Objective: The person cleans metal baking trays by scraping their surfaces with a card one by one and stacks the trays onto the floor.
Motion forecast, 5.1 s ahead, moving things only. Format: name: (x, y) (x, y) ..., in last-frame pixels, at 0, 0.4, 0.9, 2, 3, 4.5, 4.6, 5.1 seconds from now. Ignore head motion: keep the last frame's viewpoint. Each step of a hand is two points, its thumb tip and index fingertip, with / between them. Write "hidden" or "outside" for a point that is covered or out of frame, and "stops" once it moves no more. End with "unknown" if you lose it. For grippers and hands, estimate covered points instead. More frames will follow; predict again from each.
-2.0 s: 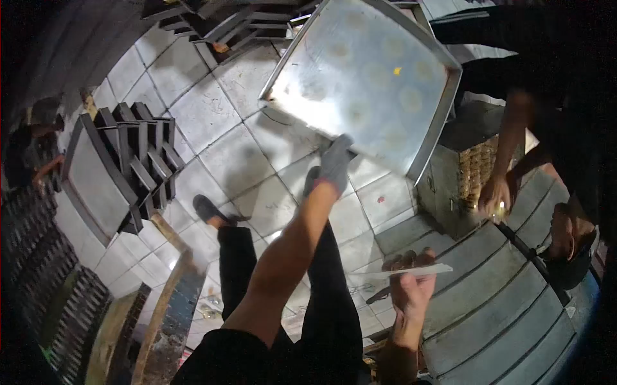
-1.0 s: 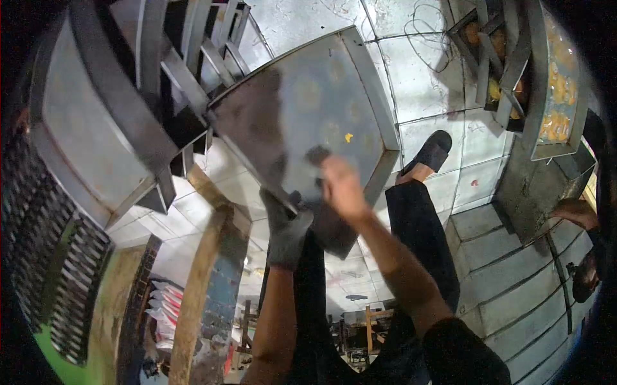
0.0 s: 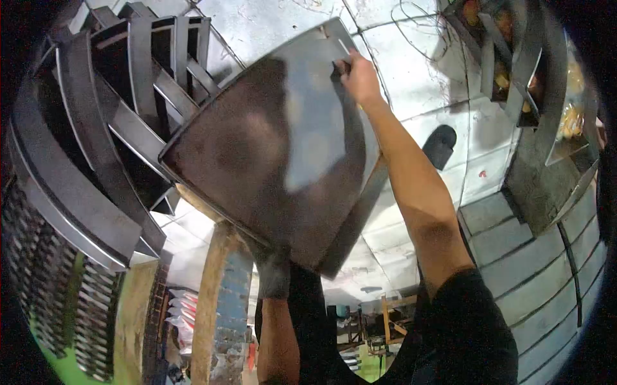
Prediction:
flat scraper card: (344, 48) (366, 151) (344, 268) hidden hidden outside outside (511, 311)
square metal baking tray: (280, 144) (284, 146) (283, 156) hidden (60, 175) (56, 187) (46, 202) (53, 218)
left hand: (287, 241)/(247, 221) (287, 238)/(250, 222) (314, 294)/(294, 265) unknown
right hand: (340, 74)/(339, 69) (367, 159)/(364, 147) (342, 274)/(333, 263) unknown

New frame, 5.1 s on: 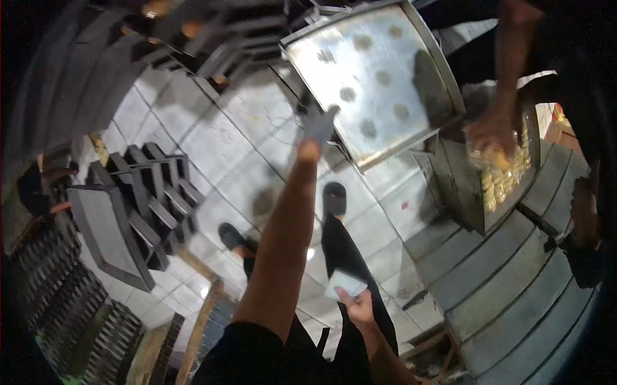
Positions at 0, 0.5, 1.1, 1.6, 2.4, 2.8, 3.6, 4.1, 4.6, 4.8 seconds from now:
flat scraper card: (345, 286) (300, 284) (236, 224) (258, 189) (242, 189) (276, 192) (139, 360) (109, 358) (81, 352) (83, 347)
square metal baking tray: (371, 82) (253, 207) (223, 222) (222, 218) (220, 218) (219, 219) hidden hidden (84, 337) (80, 284)
left hand: (337, 114)/(320, 112) (229, 271)/(217, 249) (225, 259)/(212, 250) (224, 261)/(213, 254) (224, 258)/(211, 253) (221, 257)/(211, 252) unknown
right hand: (338, 290)/(337, 283) (297, 293)/(298, 281) (238, 234)/(235, 228) (258, 199)/(260, 194) (243, 193)/(244, 190) (280, 203)/(281, 197) (149, 372)/(141, 354) outside/(98, 376) (79, 360)/(82, 339) (79, 349)/(78, 333)

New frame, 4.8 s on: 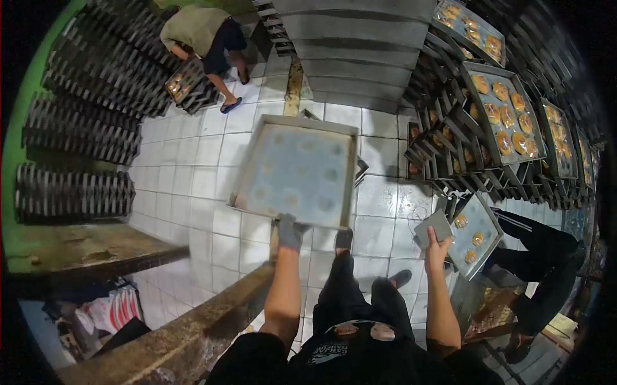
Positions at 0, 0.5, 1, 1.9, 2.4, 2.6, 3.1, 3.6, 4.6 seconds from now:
flat scraper card: (433, 230) (430, 248) (418, 250) (431, 287) (450, 301) (452, 302) (390, 256) (367, 236) (377, 222)
square metal baking tray: (296, 172) (304, 164) (306, 169) (313, 167) stops
square metal baking tray: (471, 234) (471, 234) (471, 234) (471, 234) (466, 238) (465, 239) (395, 231) (371, 230) (370, 226)
left hand: (291, 217)/(291, 213) (304, 205)/(308, 201) (302, 208)/(306, 206) (420, 263)/(418, 259) (459, 259)/(458, 260) (457, 258)/(457, 259) (383, 261)/(374, 251) (361, 257)/(351, 246) (356, 257)/(347, 249)
right hand: (430, 228)/(436, 225) (426, 246)/(430, 244) (410, 253)/(414, 251) (429, 285)/(428, 283) (449, 299)/(449, 299) (453, 300)/(452, 301) (394, 260)/(394, 257) (367, 245)/(367, 241) (376, 227)/(377, 221)

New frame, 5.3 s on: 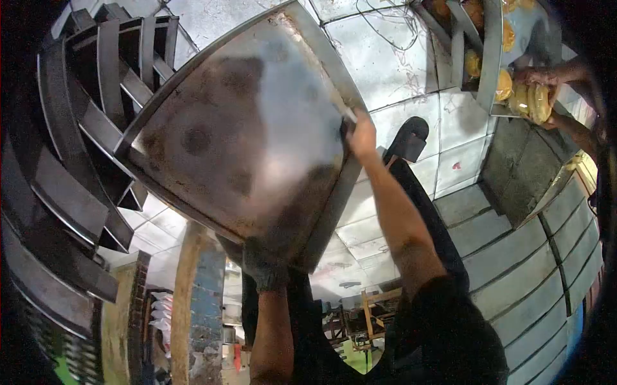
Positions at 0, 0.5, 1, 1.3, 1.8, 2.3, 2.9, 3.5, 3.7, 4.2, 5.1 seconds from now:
flat scraper card: (348, 113) (321, 299) hidden hidden hidden hidden hidden hidden hidden (505, 271) (453, 253)
square metal baking tray: (246, 140) (268, 276) hidden hidden hidden hidden (17, 226) hidden hidden (45, 298) (45, 298)
square metal baking tray: (521, 58) (521, 58) (521, 58) (521, 58) (521, 58) (521, 58) (521, 58) (521, 58) (521, 58) (521, 58) (406, 124)
left hand: (257, 239)/(218, 221) (285, 340)/(241, 315) unknown
right hand: (348, 125)/(351, 114) (318, 317)/(315, 288) unknown

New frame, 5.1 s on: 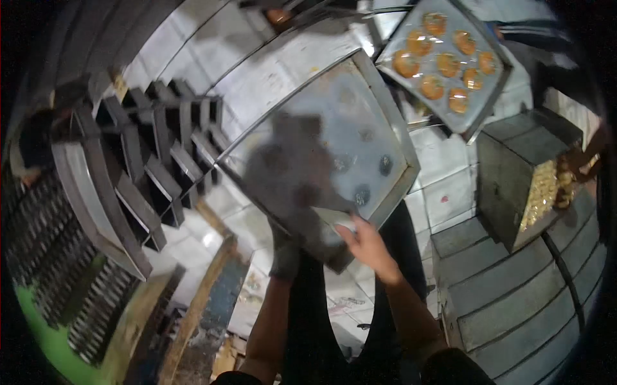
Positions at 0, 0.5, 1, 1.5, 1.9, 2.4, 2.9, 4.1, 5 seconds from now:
flat scraper card: (335, 221) (280, 157) (308, 136) (251, 156) (270, 190) (323, 172) (308, 301) hidden outside
square metal baking tray: (318, 159) (265, 179) (256, 172) (257, 171) (274, 169) (288, 177) (228, 278) (63, 280) (89, 205)
left hand: (302, 232)/(286, 209) (265, 228)/(250, 216) (259, 222)/(244, 215) (261, 222)/(243, 214) (264, 221)/(248, 217) (263, 222)/(250, 215) (235, 351)/(204, 328) (94, 340)/(93, 335) (112, 270)/(112, 262)
right hand: (343, 230)/(344, 219) (285, 176)/(279, 165) (310, 155)/(309, 142) (262, 165)/(256, 156) (285, 190)/(281, 184) (319, 180)/(325, 175) (314, 311)/(313, 289) unknown

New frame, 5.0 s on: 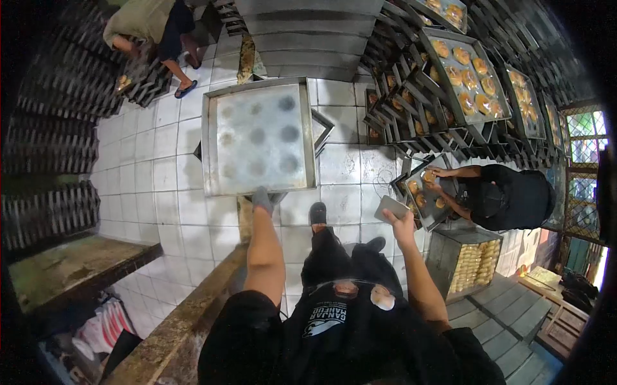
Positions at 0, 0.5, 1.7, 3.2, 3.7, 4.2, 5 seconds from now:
flat scraper card: (391, 210) (406, 235) (423, 250) (355, 204) (343, 190) (349, 198) (345, 238)
square metal baking tray: (258, 138) (261, 140) (318, 178) stops
square metal baking tray: (431, 191) (431, 191) (426, 199) (337, 206) (336, 205) (336, 206) (353, 207)
left hand: (265, 186)/(268, 182) (269, 199)/(276, 203) (421, 208)/(419, 208) (334, 231)/(322, 227) (334, 231)/(322, 227) (332, 233)/(318, 231) (345, 228)/(338, 225)
right hand: (385, 212)/(388, 207) (401, 235)/(403, 231) (423, 250)/(423, 248) (354, 211)/(353, 204) (342, 199)/(341, 194) (349, 203)/(349, 201) (347, 240)/(347, 240)

